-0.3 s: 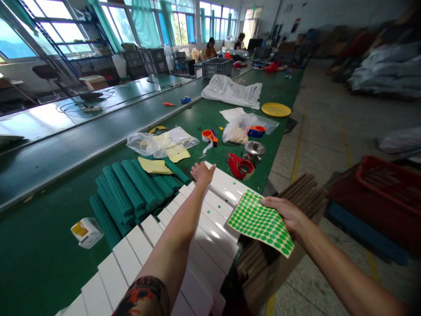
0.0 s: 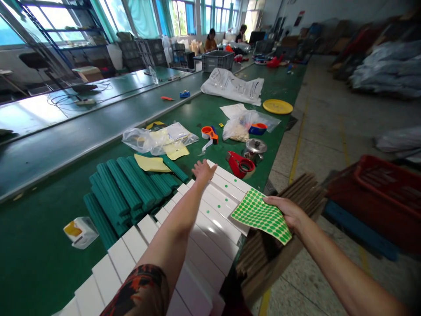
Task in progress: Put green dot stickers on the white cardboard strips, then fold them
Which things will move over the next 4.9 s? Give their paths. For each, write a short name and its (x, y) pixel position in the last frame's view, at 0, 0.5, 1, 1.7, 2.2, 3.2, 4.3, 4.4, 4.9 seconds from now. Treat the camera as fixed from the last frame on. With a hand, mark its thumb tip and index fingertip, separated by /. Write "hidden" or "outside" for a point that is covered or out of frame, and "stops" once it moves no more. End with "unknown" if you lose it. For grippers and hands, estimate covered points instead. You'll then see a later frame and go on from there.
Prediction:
sheet of green dot stickers: (261, 216) (249, 276) outside outside outside (225, 315) (223, 311) stops
left hand: (216, 165)/(205, 161) (231, 225)/(233, 214) (212, 260)/(211, 267) (204, 265)/(205, 269) (199, 232)/(201, 235) (201, 228)/(202, 232) (191, 230)/(192, 234) (192, 230)/(192, 234) (196, 234)/(194, 243)
right hand: (261, 202)/(265, 201) (236, 233)/(239, 237) (212, 267)/(216, 270) (207, 271)/(210, 275) (213, 265)/(213, 271) (215, 259)/(216, 266) stops

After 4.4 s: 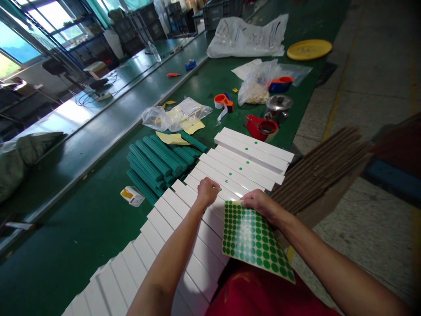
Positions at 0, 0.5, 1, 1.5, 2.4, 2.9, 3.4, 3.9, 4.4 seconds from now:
sheet of green dot stickers: (253, 240) (252, 238) (250, 240) (250, 240) (261, 252) (235, 292) (220, 288) (264, 221) (281, 197)
white cardboard strip: hidden hidden hidden hidden (196, 222) (203, 218) (209, 218) (236, 179) (242, 170)
left hand: (218, 189)/(219, 192) (222, 191)/(221, 198) (226, 203)/(227, 205) (209, 194)/(209, 196) (178, 187)/(168, 186) (180, 187)/(172, 185) (189, 188)/(180, 181) (217, 158)/(206, 156) (225, 144)/(212, 140)
right hand: (241, 207)/(243, 210) (240, 205)/(242, 209) (237, 207)/(240, 211) (238, 208)/(239, 212) (243, 219)/(245, 222) (231, 253)/(233, 255) (227, 249)/(230, 251) (270, 197)/(270, 197) (286, 178)/(285, 177)

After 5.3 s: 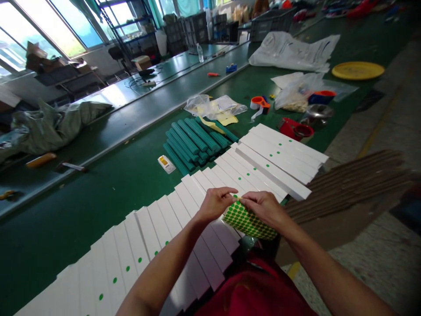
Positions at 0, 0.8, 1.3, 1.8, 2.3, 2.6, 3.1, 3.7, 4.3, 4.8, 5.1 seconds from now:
sheet of green dot stickers: (247, 221) (262, 257) (272, 256) (278, 255) (267, 243) (255, 208) (194, 185) (192, 221) (193, 223) (190, 219) (195, 215)
green dot sticker: hidden hidden hidden hidden hidden hidden hidden (202, 242) (201, 246) (198, 240) (209, 227)
left hand: (236, 200)/(238, 194) (230, 188)/(232, 189) (234, 187)/(235, 188) (236, 188)/(230, 179) (250, 215)/(244, 194) (234, 200)/(226, 177) (185, 191)/(178, 170) (187, 250)/(185, 239) (184, 257)/(186, 258) (193, 246)/(194, 245) (206, 240)/(207, 237)
right hand: (241, 199)/(243, 208) (244, 212)/(255, 221) (253, 211)/(262, 221) (260, 211)/(264, 222) (257, 201)/(257, 207) (283, 194)/(270, 198) (222, 194)/(218, 188) (213, 239)/(213, 236) (215, 235)/(214, 240) (214, 236)/(216, 231) (211, 222)/(215, 232)

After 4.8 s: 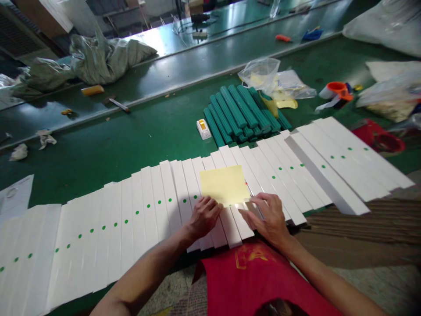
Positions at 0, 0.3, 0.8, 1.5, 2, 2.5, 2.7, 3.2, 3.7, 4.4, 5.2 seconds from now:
sheet of green dot stickers: (224, 185) (234, 184) (247, 182) (250, 177) (245, 176) (245, 176) (243, 178) (253, 177) (252, 177) (249, 191) (308, 210)
green dot sticker: (229, 205) (248, 200) (259, 198) (261, 193) (257, 190) hidden hidden hidden hidden hidden hidden
left hand: (223, 209)/(223, 209) (240, 208)/(242, 207) (255, 200)/(255, 204) (257, 195)/(261, 195) (255, 192)/(257, 192) (252, 189)/(256, 194) (258, 189)/(257, 197) (259, 191)/(262, 191) (262, 191)/(262, 198) (263, 195)/(263, 201) (255, 179)/(256, 182)
right hand: (248, 208)/(250, 205) (255, 196)/(253, 206) (265, 199)/(266, 205) (270, 193)/(272, 200) (264, 188)/(266, 193) (263, 187)/(265, 193) (263, 188)/(266, 193) (271, 191)/(272, 197) stops

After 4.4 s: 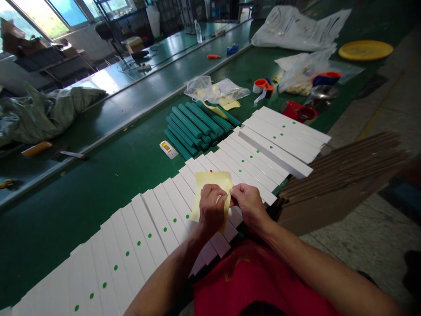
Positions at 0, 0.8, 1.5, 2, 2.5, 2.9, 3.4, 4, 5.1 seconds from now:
sheet of green dot stickers: (212, 195) (267, 190) (307, 186) (301, 184) (299, 186) (271, 236) (226, 242) (242, 230) (296, 198)
white cardboard strip: hidden hidden hidden hidden hidden (208, 192) (216, 189) (225, 185) (249, 160)
left hand: (224, 195)/(227, 199) (223, 179)/(225, 182) (232, 177)/(233, 179) (232, 175)/(232, 175) (236, 184)/(229, 168) (195, 157)/(186, 151) (198, 164)/(192, 159) (213, 158)/(204, 154) (244, 173)/(240, 175)

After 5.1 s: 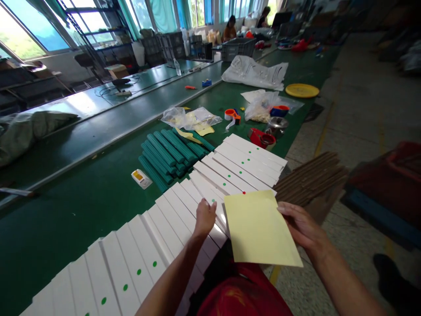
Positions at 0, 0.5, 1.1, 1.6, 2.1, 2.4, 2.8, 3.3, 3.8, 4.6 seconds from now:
sheet of green dot stickers: (259, 228) (232, 199) (205, 247) (201, 246) (202, 251) (201, 241) (201, 242) (200, 249) (207, 212) (203, 212)
left hand: (216, 201)/(214, 203) (195, 191)/(220, 204) (193, 243)/(204, 235) (189, 232)/(191, 221) (191, 233)/(191, 210) (190, 227)/(190, 205) (191, 225)/(193, 210) (196, 227)/(194, 210) (185, 210)/(189, 202) (203, 217)/(200, 200)
right hand: (276, 211)/(282, 212) (246, 229)/(238, 228) (213, 206)/(214, 194) (214, 218)/(213, 215) (211, 222)/(210, 217) (211, 216)/(212, 219) (211, 213)/(210, 215) (208, 217)/(206, 215) (221, 191)/(223, 191) (211, 208)/(211, 207)

